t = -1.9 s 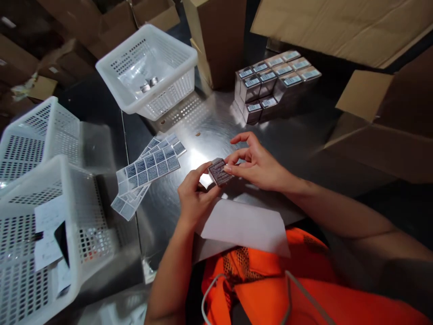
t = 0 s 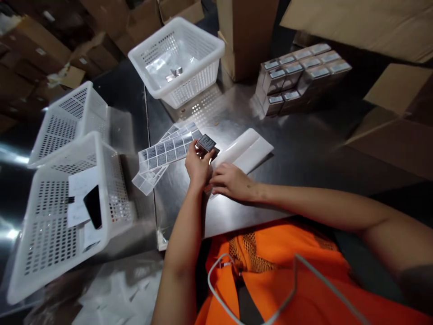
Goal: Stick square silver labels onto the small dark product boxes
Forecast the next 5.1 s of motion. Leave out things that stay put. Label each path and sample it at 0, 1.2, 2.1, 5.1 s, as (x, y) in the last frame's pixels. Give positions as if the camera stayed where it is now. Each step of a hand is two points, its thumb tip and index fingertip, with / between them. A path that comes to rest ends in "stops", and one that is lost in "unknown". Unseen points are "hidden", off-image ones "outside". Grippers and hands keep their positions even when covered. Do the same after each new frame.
small dark product box: (204, 146) (231, 159) (232, 158) hidden
white backing sheet: (240, 157) (233, 178) (233, 178) hidden
left hand: (211, 151)/(200, 141) (243, 166)/(224, 153) (239, 169)/(227, 153) unknown
right hand: (211, 192)/(209, 185) (244, 154)/(245, 133) (242, 154)/(251, 136) (214, 140)/(212, 135)

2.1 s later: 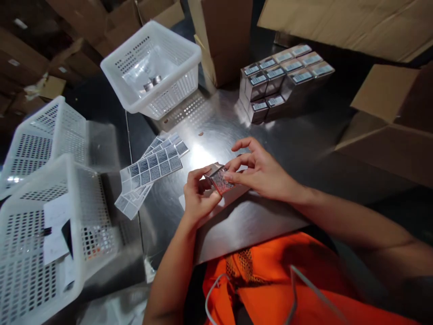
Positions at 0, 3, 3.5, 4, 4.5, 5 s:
white backing sheet: (216, 199) hidden outside outside stops
sheet of silver labels: (152, 169) (152, 169) (151, 166) (161, 188) (176, 220) (183, 214)
right hand: (223, 177)/(233, 153) (197, 156)/(195, 149) (169, 148)/(172, 148) unknown

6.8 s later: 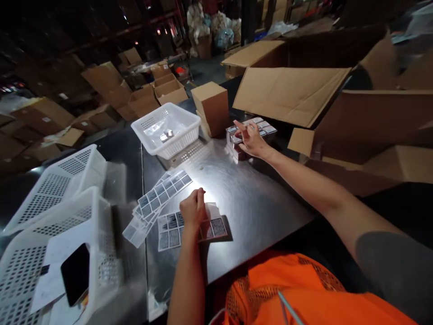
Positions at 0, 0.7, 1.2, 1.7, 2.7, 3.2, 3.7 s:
small dark product box: hidden (210, 177) (211, 195) (217, 199) (217, 198) (211, 191) (194, 189)
square silver label: hidden hidden (229, 172) (220, 195) (219, 194) (212, 188) hidden
left hand: (199, 190)/(205, 194) (209, 191)/(202, 183) (216, 202)/(207, 184) (216, 205)/(215, 187) (217, 205)/(215, 186) (212, 199)/(205, 183) (198, 193)/(189, 184)
right hand: (237, 140)/(231, 127) (215, 180)/(204, 165) (236, 174)/(235, 167) (221, 191)/(223, 169) (222, 190)/(225, 171) (219, 188)/(228, 166) (214, 215)/(207, 210)

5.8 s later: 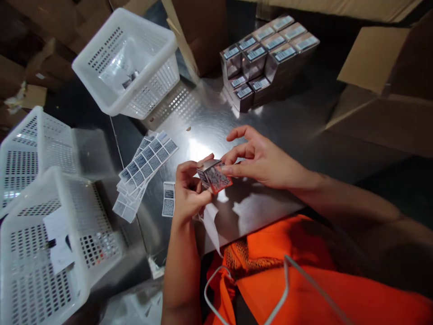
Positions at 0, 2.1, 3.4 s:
small dark product box: (211, 174) (217, 160) (223, 167)
left hand: (220, 187)/(200, 171) (217, 171)/(210, 154) (205, 176)/(212, 170)

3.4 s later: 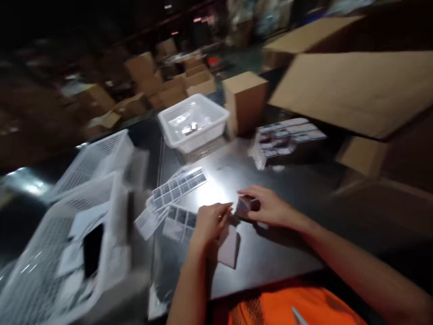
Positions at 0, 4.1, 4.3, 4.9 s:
sheet of silver labels: (201, 233) (196, 222) (201, 223) (201, 225)
left hand: (228, 210)/(233, 207) (205, 181)/(208, 190) (206, 182)/(210, 183) (195, 187)/(199, 190)

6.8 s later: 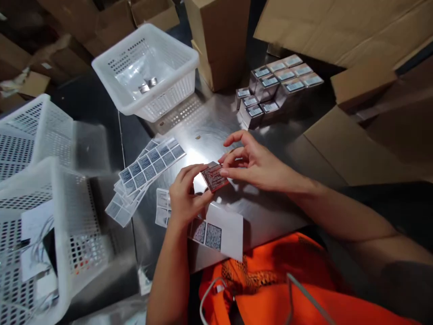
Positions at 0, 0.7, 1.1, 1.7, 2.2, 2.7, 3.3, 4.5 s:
small dark product box: (214, 178) (213, 178) (214, 178) (205, 174) (215, 179) stops

